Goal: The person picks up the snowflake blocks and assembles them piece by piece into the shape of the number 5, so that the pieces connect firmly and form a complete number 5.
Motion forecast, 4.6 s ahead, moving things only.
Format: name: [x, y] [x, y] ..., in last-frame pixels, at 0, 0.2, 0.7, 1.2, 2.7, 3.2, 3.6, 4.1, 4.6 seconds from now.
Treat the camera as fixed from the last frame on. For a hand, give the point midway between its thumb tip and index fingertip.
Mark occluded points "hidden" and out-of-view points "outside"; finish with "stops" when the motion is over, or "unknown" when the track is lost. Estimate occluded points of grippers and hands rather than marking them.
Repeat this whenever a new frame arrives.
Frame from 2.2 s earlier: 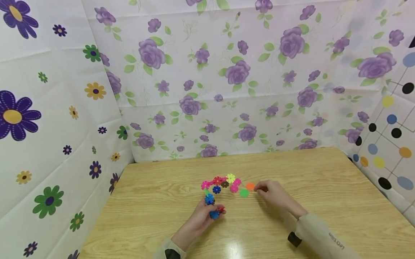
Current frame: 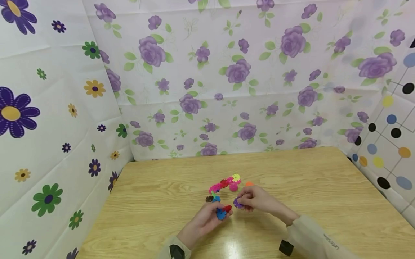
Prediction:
multicolored snowflake block assembly: [217, 199] [218, 199] [218, 198] [218, 197] [220, 196] [218, 197] [214, 197] [205, 193] [199, 191]
purple snowflake block: [238, 203] [237, 203] [237, 204] [235, 206] [236, 207] [235, 208] [232, 209] [222, 205] [215, 199]
left hand: [220, 202] [221, 201] [221, 202] [223, 201] [225, 199] [223, 199] [220, 200] [212, 196] [205, 191]
right hand: [235, 199] [233, 200] [233, 200] [232, 203] [233, 206] [231, 207] [229, 205] [235, 204] [233, 201]

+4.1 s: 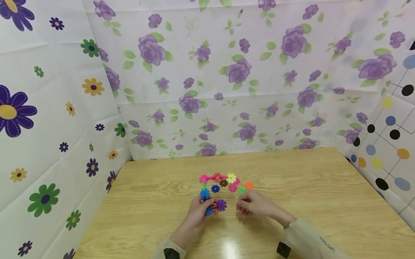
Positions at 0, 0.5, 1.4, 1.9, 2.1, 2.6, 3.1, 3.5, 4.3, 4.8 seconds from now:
multicolored snowflake block assembly: [205, 194] [198, 191] [191, 191] [193, 192] [195, 193] [197, 193] [199, 194] [201, 195] [205, 194] [208, 196]
purple snowflake block: [221, 205] [214, 200] [207, 198] [207, 198] [209, 200] [211, 202] [213, 203] [215, 205] [220, 208] [221, 211]
dark green snowflake block: [207, 211] [207, 211] [207, 211] [211, 212] [217, 212] [222, 207] [223, 201] [222, 203] [226, 206] [228, 208]
left hand: [211, 196] [204, 191] [197, 188] [200, 190] [201, 190] [206, 191] [208, 192] [210, 194] [213, 200] [215, 202]
right hand: [234, 204] [232, 202] [206, 210] [208, 212] [213, 213] [218, 203] [218, 198] [217, 198] [224, 205] [227, 208]

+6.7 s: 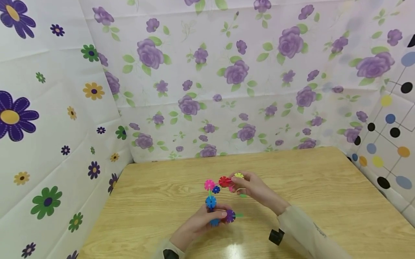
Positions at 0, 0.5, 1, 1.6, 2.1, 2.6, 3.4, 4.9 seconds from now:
multicolored snowflake block assembly: [211, 201] [207, 205] [205, 203] [203, 204] [204, 199] [204, 198] [199, 202] [201, 199]
purple snowflake block: [230, 216] [226, 213] [223, 208] [222, 208] [221, 203] [223, 201] [218, 202] [222, 203]
dark green snowflake block: [239, 216] [232, 209] [228, 201] [227, 200] [226, 195] [228, 193] [245, 179] [228, 203]
left hand: [226, 208] [224, 205] [219, 200] [217, 201] [216, 197] [217, 195] [212, 194] [217, 197]
right hand: [227, 177] [221, 174] [229, 181] [222, 201] [221, 194] [224, 191] [235, 179] [226, 205]

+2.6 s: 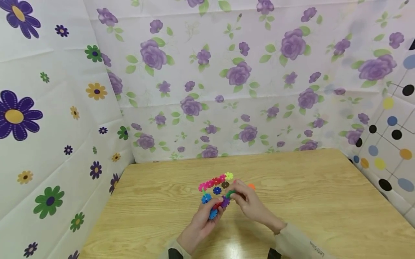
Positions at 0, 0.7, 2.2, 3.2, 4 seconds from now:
multicolored snowflake block assembly: [206, 199] [201, 203] [203, 200] [198, 202] [193, 202]
purple snowflake block: [225, 201] [220, 203] [224, 204] [218, 203] [213, 202]
dark green snowflake block: [230, 194] [247, 180] [230, 204] [225, 203] [220, 201]
left hand: [219, 196] [214, 195] [219, 198] [213, 197] [207, 195]
right hand: [226, 192] [237, 180] [228, 205] [223, 203] [245, 188]

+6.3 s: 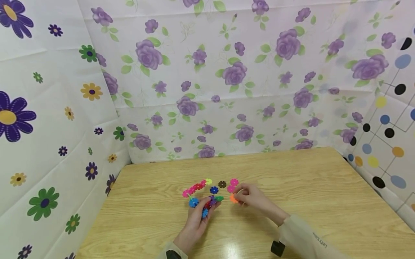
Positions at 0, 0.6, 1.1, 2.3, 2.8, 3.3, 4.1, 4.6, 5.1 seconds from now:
multicolored snowflake block assembly: [193, 203] [197, 202] [198, 200] [194, 195] [203, 195] [211, 195] [218, 202] [223, 203] [228, 212]
purple snowflake block: [213, 201] [216, 201] [218, 201] [215, 193] [220, 188] [225, 182] [231, 187] [234, 186] [232, 192]
dark green snowflake block: [220, 199] [223, 200] [224, 200] [222, 193] [228, 186] [232, 178] [237, 181] [239, 179] [234, 185]
orange snowflake block: [234, 199] [231, 200] [232, 200] [229, 193] [235, 183] [239, 174] [242, 176] [243, 173] [237, 178]
left hand: [209, 194] [211, 195] [213, 195] [210, 190] [214, 184] [222, 187] [226, 198] [233, 218] [228, 188]
right hand: [231, 193] [228, 194] [228, 196] [225, 187] [221, 185] [225, 179] [227, 187] [230, 185] [228, 192]

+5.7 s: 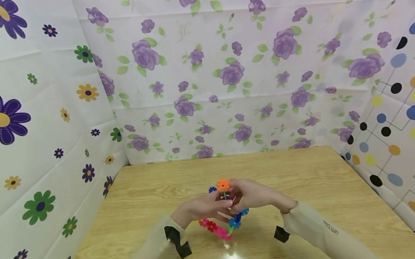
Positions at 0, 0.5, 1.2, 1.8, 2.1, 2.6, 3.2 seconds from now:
multicolored snowflake block assembly: [235, 222] [236, 215] [226, 184] [210, 192] [207, 198] [208, 203] [209, 210]
purple snowflake block: [226, 199] [222, 194] [212, 181] [198, 180] [197, 183] [205, 189] [211, 192]
dark green snowflake block: [224, 194] [217, 185] [206, 178] [197, 177] [193, 176] [202, 183] [209, 187]
orange snowflake block: [223, 186] [215, 179] [198, 173] [190, 167] [189, 168] [203, 174] [211, 178]
light green snowflake block: hidden hidden hidden [240, 193] [239, 193] [241, 194] [232, 182]
left hand: [231, 195] [222, 182] [202, 171] [194, 167] [192, 168] [201, 172] [209, 176]
right hand: [224, 202] [218, 186] [214, 177] [233, 182] [237, 190] [239, 193] [229, 180]

